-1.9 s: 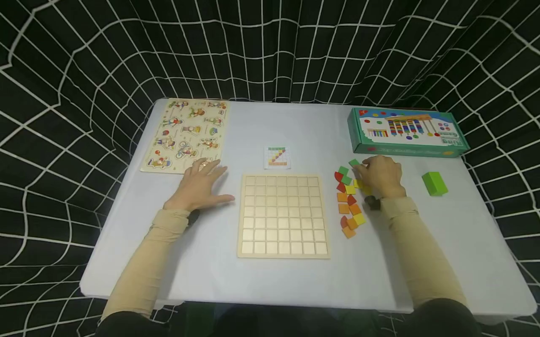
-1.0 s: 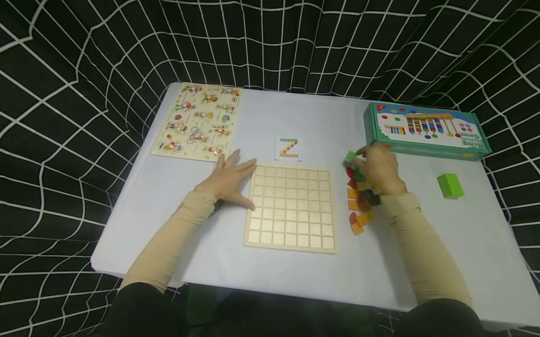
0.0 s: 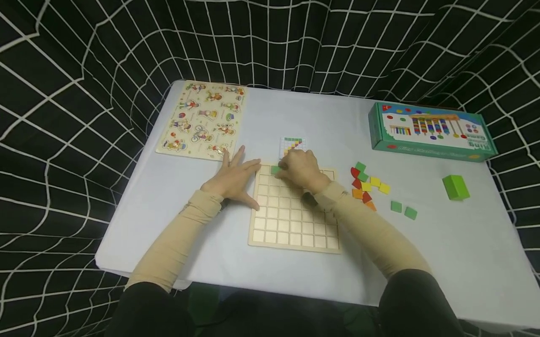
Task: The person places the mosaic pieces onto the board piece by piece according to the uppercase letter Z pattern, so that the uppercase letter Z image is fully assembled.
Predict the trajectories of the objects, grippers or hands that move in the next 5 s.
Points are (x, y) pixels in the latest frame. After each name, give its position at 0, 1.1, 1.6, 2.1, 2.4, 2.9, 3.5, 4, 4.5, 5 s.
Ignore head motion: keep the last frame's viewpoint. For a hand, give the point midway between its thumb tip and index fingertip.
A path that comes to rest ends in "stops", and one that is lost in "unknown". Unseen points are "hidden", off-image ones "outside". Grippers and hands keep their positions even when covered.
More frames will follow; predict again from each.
green square tile: (360, 167) (360, 167) (333, 161) (286, 171) stops
green square tile: (363, 177) (363, 177) (363, 177) (363, 177) (363, 177) (363, 177) (363, 177) (364, 174) (313, 168) (297, 172)
right hand: (283, 172) (369, 168) (344, 160) (293, 170) (293, 171) (333, 163) (374, 175) (372, 176) (322, 168) (307, 171)

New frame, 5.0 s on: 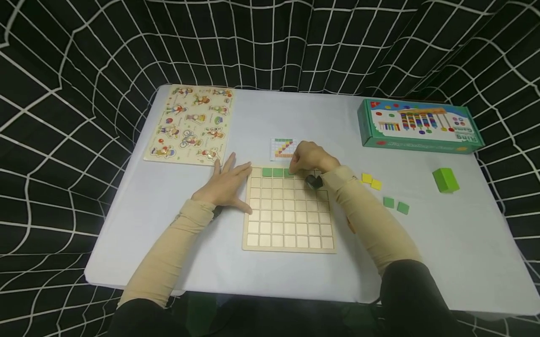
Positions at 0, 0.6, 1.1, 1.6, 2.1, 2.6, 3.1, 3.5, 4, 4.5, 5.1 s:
green square tile: (388, 202) (388, 202) (389, 202) (390, 201) (381, 195) (310, 170) (298, 172) stops
right hand: (298, 172) (315, 166) (364, 176) (397, 200) (393, 193) (320, 168) (306, 171) (330, 168) (370, 184) (355, 173) (349, 172)

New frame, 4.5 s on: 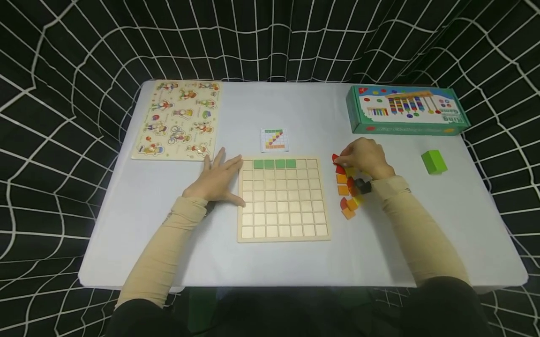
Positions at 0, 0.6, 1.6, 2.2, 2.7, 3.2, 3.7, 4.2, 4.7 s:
red quarter-circle tile: (336, 158) hidden (300, 164) stops
red quarter-circle tile: (340, 169) (340, 169) (340, 169) (340, 169) (340, 169) (340, 169) (318, 162) (290, 174) (299, 172)
right hand: (345, 161) (340, 160) (307, 162) (305, 162) (337, 160) (346, 170) (326, 160) (299, 172) (307, 169)

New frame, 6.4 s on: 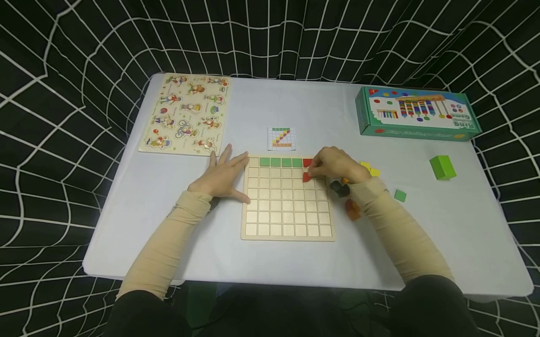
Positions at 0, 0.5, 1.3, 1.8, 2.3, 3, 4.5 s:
green square tile: (400, 195) (400, 195) (400, 195) (400, 195) (400, 195) (393, 188) (307, 163)
red quarter-circle tile: (307, 163) (307, 163) (306, 163) (328, 159) (344, 154) (344, 154) hidden
red quarter-circle tile: (306, 177) (308, 175) hidden hidden (344, 163) stops
right hand: (316, 174) (318, 171) (313, 162) (338, 159) (394, 180) (402, 187) (335, 152)

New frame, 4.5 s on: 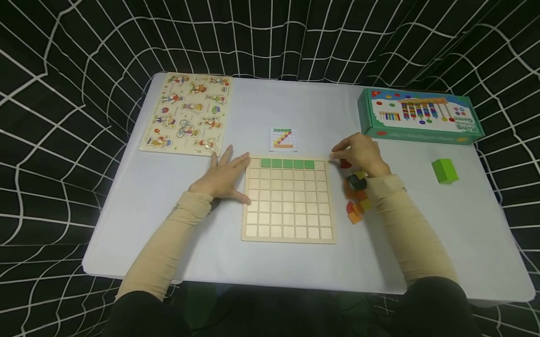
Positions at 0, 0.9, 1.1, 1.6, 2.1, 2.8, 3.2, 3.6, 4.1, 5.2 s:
red quarter-circle tile: hidden (334, 158) (320, 168) (309, 175) stops
yellow square tile: (359, 175) (359, 175) (359, 175) (359, 175) (359, 175) (359, 175) (359, 175) (354, 173) (303, 170) (299, 174)
right hand: (337, 154) (342, 158) (327, 166) (313, 174) (341, 160) (353, 164) (367, 173) (363, 172) (312, 167) (348, 164)

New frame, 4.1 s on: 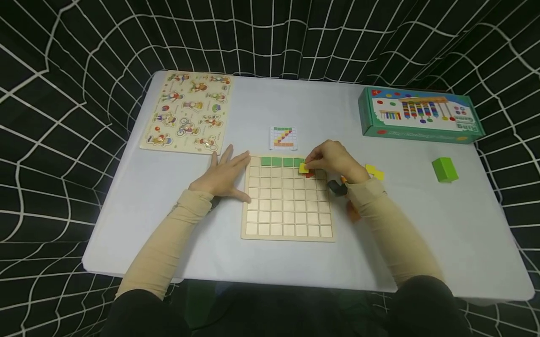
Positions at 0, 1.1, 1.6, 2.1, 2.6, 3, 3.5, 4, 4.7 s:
red quarter-circle tile: hidden (346, 162) (341, 164) (304, 179) (299, 182) stops
yellow square tile: (370, 169) (370, 169) (370, 169) (370, 169) (370, 169) (370, 169) (370, 168) (370, 167) (344, 166)
right hand: (312, 166) (349, 163) (349, 166) (312, 179) (302, 184) (302, 183) (347, 166) (376, 167) (352, 163)

